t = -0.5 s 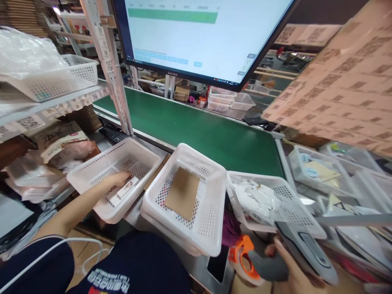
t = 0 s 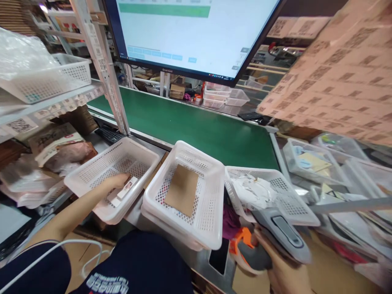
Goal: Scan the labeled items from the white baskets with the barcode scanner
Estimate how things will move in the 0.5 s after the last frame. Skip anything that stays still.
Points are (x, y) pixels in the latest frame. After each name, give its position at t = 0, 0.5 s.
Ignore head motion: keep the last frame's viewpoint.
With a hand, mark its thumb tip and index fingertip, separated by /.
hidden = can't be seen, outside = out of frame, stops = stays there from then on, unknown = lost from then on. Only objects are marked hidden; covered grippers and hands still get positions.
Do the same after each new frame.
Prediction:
left hand: (128, 184)/(128, 182) (126, 176)/(127, 174)

